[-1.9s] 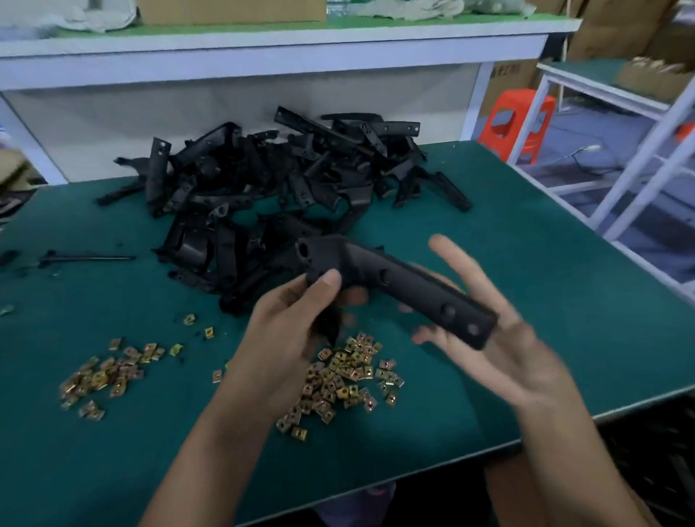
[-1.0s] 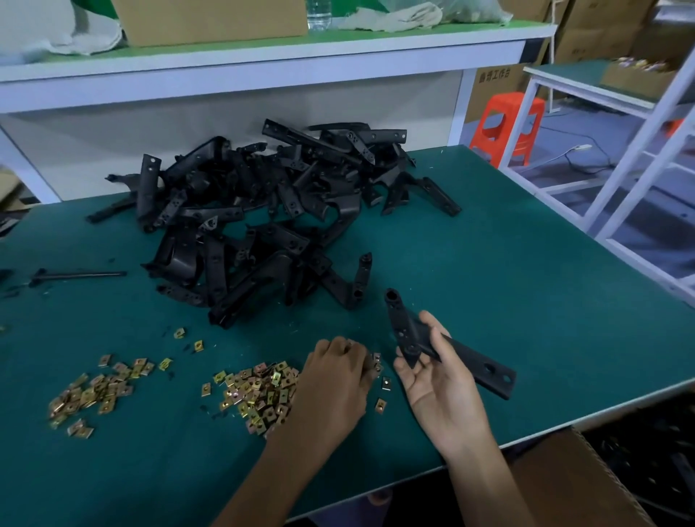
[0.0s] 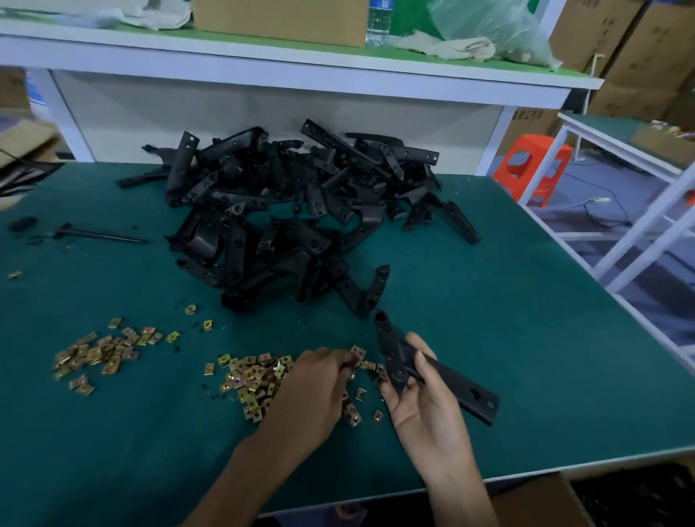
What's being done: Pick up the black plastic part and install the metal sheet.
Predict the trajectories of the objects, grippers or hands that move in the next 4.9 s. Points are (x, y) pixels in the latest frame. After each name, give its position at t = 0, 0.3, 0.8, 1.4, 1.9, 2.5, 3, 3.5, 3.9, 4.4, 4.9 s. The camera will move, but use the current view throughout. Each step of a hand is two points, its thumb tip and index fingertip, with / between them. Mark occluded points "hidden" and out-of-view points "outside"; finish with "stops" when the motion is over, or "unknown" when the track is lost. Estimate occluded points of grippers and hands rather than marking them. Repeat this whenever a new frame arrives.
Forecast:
small brass metal clip: hidden hidden hidden hidden (362, 366) (367, 371) (372, 374) (385, 361) (385, 361) (378, 365) (373, 373)
left hand: (348, 359)/(357, 348) (340, 358)/(361, 345) (348, 363)/(362, 364) (352, 358)/(366, 349) (356, 368)/(370, 364) (364, 372)/(368, 370) (373, 377)/(369, 367) (340, 361)/(342, 347) (335, 341)/(334, 340) (350, 354)/(360, 354) (349, 344)/(355, 340)
right hand: (410, 355)/(400, 334) (409, 354)/(399, 333) (406, 356)/(396, 335) (405, 360)/(399, 338) (408, 360)/(405, 335) (390, 373)/(400, 343) (380, 378)/(388, 347) (397, 368)/(406, 343) (398, 365)/(405, 343) (392, 370)/(398, 345) (388, 370)/(395, 339)

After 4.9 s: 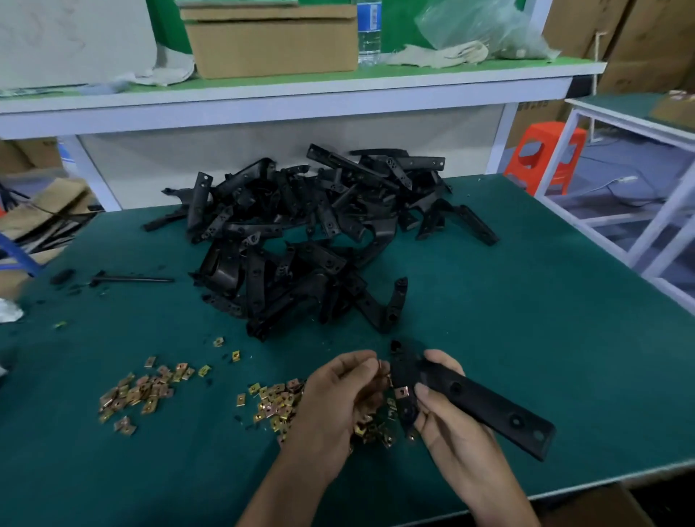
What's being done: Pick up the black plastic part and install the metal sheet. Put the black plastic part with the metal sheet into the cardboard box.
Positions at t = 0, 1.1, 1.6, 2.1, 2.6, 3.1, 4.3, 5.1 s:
black plastic bracket: (462, 393) (446, 403) (536, 421) hidden hidden hidden hidden hidden
black plastic bracket: (377, 310) (377, 310) (377, 310) (377, 310) (377, 310) (491, 298) (495, 381) (478, 390)
small brass metal clip: (402, 392) (382, 404) (463, 414) hidden hidden hidden hidden hidden
small brass metal clip: (381, 362) (382, 367) (458, 370) hidden hidden hidden hidden hidden
left hand: (375, 365)/(380, 360) (386, 372)/(392, 369) (451, 412)/(461, 374) (431, 420)/(460, 399) (364, 399)/(385, 390) (306, 388)/(324, 378) (416, 422)/(413, 418) (405, 399)/(400, 384)
right hand: (417, 388)/(421, 355) (392, 400)/(409, 365) (473, 412)/(477, 355) outside (407, 317)/(416, 297) (483, 260)/(501, 256) (489, 363)/(469, 339) (432, 379)/(443, 356)

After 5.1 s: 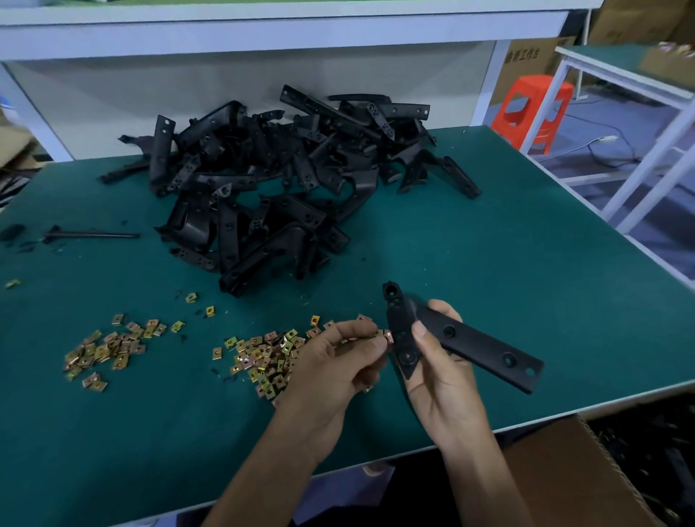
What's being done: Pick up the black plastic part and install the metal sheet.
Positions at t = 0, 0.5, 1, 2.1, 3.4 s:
black plastic bracket: (454, 335) (449, 340) (454, 347) (498, 353) (470, 352)
small brass metal clip: (387, 337) (394, 358) (391, 348) (459, 330) (420, 361)
left hand: (382, 345)/(378, 332) (394, 364)/(385, 333) (390, 355)/(383, 330) (371, 330)/(379, 327) (395, 325)/(405, 312)
right hand: (409, 326)/(421, 303) (410, 340)/(415, 312) (413, 335)/(420, 312) (464, 321)/(471, 313) (431, 335)/(431, 314)

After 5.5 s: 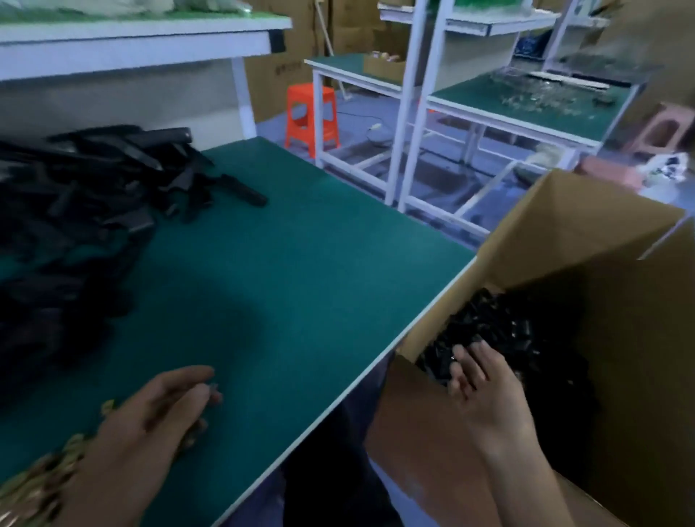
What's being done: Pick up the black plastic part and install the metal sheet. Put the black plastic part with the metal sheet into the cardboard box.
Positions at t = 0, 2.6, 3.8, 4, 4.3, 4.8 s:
black plastic bracket: hidden (235, 348) (200, 384) (200, 386) (195, 389) (201, 389)
small brass metal clip: hidden hidden hidden hidden (56, 439) (113, 439)
left hand: (198, 391)/(205, 374) (92, 431)/(72, 401) (22, 440)/(32, 421) (19, 445)/(32, 431) (42, 452)/(52, 433) (112, 453)/(120, 444)
right hand: (474, 347)/(461, 342) (197, 348)/(181, 335) (155, 385)/(132, 368) (156, 388)/(132, 370) (141, 409)/(134, 369) (146, 418)/(126, 411)

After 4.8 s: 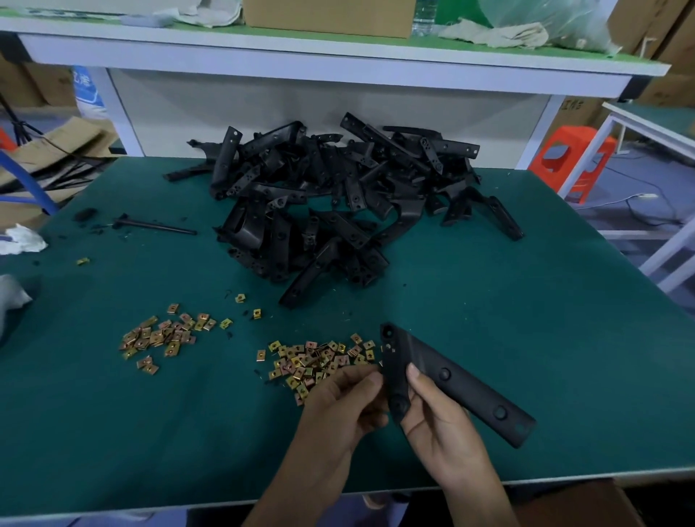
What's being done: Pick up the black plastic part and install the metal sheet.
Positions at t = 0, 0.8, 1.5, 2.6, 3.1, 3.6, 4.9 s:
small brass metal clip: (381, 372) (398, 374) (400, 377) (405, 381) (403, 379) (394, 391) hidden
small brass metal clip: hidden hidden hidden (390, 337) (395, 341) (394, 354) hidden
left hand: (378, 381)/(383, 378) (366, 338)/(371, 337) (349, 341)/(343, 338) (388, 340)/(395, 332) (396, 346)/(403, 338) (394, 357)/(397, 326) (428, 404)/(444, 404)
right hand: (405, 373)/(383, 354) (406, 362)/(391, 341) (410, 366)/(394, 345) (412, 361)/(390, 343) (413, 361)/(387, 346) (403, 373)/(386, 359) outside

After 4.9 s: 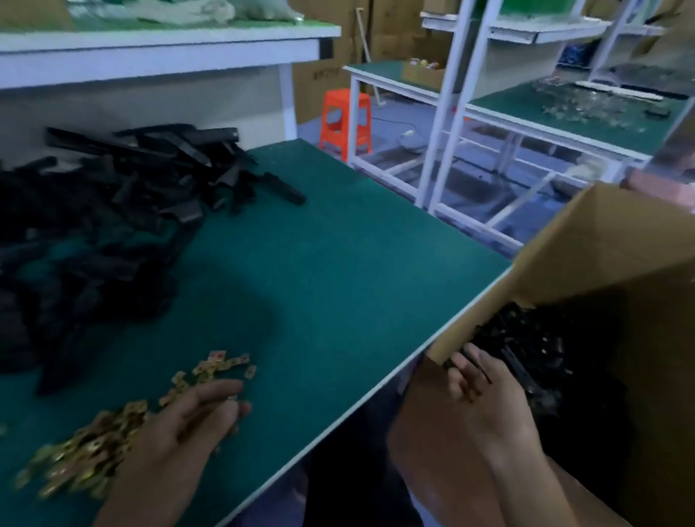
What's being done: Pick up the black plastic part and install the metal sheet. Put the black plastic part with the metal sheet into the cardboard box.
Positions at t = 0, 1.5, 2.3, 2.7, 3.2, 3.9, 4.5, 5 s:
black plastic bracket: hidden (66, 295) (246, 346) (246, 357) (244, 359) (242, 357) (209, 360) (211, 364)
left hand: (231, 403)/(244, 393) outside/(79, 434) (97, 442)/(122, 441) (123, 419)/(107, 401) (161, 436)/(129, 397) (75, 412)/(94, 420) (29, 426)/(51, 418) (109, 461)/(115, 450)
right hand: (475, 356)/(459, 349) (154, 252)/(104, 251) (225, 335)/(201, 323) (228, 344)/(202, 336) (225, 345)/(199, 336) (225, 344)/(199, 336) (190, 346)/(162, 341) (190, 347)/(165, 344)

